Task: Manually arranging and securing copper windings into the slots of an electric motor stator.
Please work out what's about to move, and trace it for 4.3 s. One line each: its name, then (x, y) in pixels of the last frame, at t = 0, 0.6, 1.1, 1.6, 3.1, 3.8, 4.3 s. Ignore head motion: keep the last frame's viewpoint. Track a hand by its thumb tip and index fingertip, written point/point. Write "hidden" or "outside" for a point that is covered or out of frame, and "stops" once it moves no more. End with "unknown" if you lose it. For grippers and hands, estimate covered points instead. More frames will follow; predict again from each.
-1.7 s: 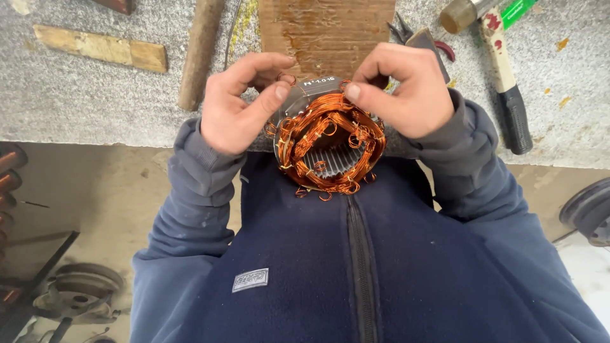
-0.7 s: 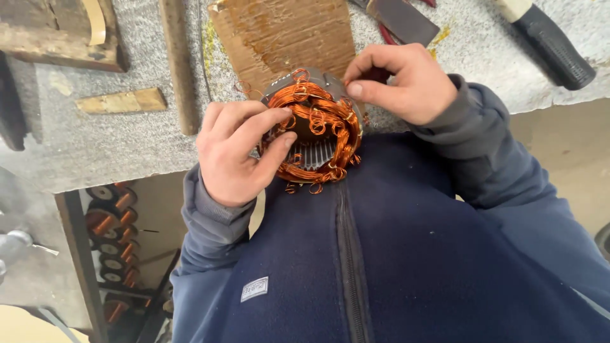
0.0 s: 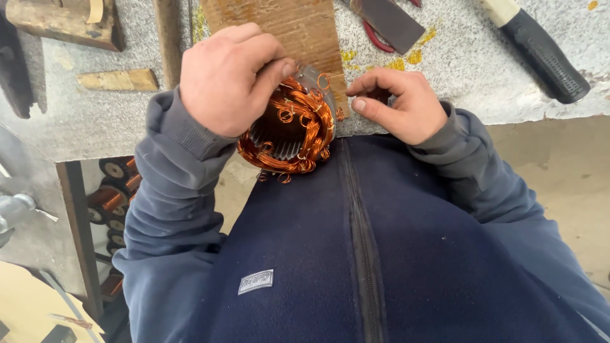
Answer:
motor stator with copper windings: (286, 119) (286, 113) (277, 115) (273, 113) (279, 113) (273, 103) (263, 97)
left hand: (291, 65)/(277, 66) (288, 127)/(285, 104) (296, 113)/(295, 104) (258, 112)/(256, 100) (279, 113)/(281, 102) (263, 139)/(262, 123) (264, 142)/(259, 125)
right hand: (357, 103)/(353, 91) (347, 127)/(339, 100) (321, 130)/(320, 102) (338, 132)/(335, 119) (319, 109)/(314, 92) (301, 153)/(290, 139) (326, 142)/(320, 125)

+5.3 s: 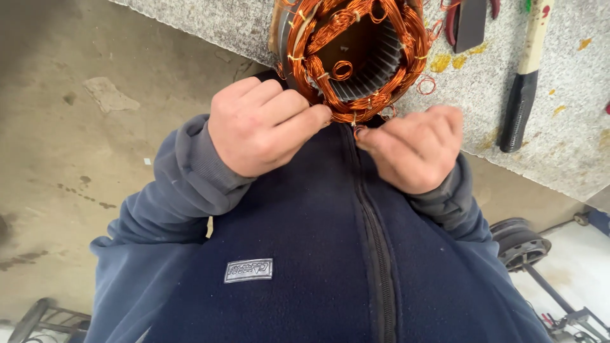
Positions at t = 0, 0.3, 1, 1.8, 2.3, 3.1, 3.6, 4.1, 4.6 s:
left hand: (319, 120)/(326, 111) (317, 113)/(325, 105) (305, 125)/(331, 108) (317, 120)/(336, 106) (341, 109)/(353, 94) (345, 110)/(341, 103) (301, 133)/(302, 115) (291, 134)/(292, 118) (289, 128)/(282, 114)
right hand: (363, 133)/(369, 130) (358, 131)/(364, 135) (356, 136)/(359, 133) (351, 136)/(358, 130) (348, 132)/(358, 128) (345, 138)/(355, 132) (393, 135)/(410, 124) (423, 90)/(432, 87) (438, 69)/(440, 63)

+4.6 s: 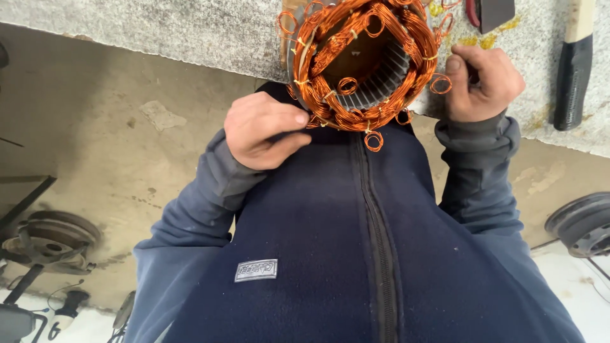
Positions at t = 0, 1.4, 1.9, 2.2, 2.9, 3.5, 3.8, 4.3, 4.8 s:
motor stator with copper windings: (363, 60) (384, 97) (384, 101) (375, 98) (374, 95) (369, 93) (368, 92) stops
left hand: (307, 129)/(298, 116) (351, 94)/(346, 88) (385, 69)/(380, 56) (343, 88)/(345, 66) (342, 97)/(359, 70) (342, 97)/(332, 89) (319, 109)/(336, 87) (331, 105)/(334, 82) (317, 103)/(328, 77)
right hand: (460, 57)/(461, 51) (474, 44)/(470, 38) (463, 46)/(462, 41) (462, 47)/(459, 43) (464, 41)/(465, 38) (462, 42)/(462, 39) (462, 43)/(463, 37) (462, 46)/(462, 38) (458, 48)/(458, 40)

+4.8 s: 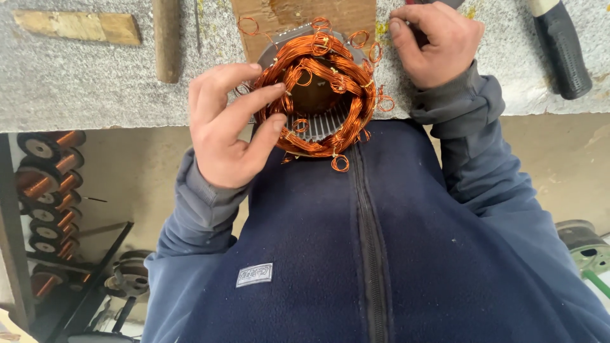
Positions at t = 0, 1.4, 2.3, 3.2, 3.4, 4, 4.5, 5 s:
motor stator with copper windings: (315, 92) (306, 95) (292, 98) (280, 131) (284, 128) (287, 123) (292, 115) (296, 117)
left hand: (277, 115)/(275, 89) (296, 155)/(279, 91) (270, 99)/(275, 74) (256, 109)/(258, 103) (246, 106)/(251, 102) (240, 99)/(248, 98) (250, 113)/(265, 106) (262, 130)/(274, 99)
right hand: (404, 26)/(401, 19) (360, 138)/(336, 65) (351, 103)/(362, 56) (384, 82)/(384, 80) (386, 78)/(386, 77) (390, 70)/(385, 65) stops

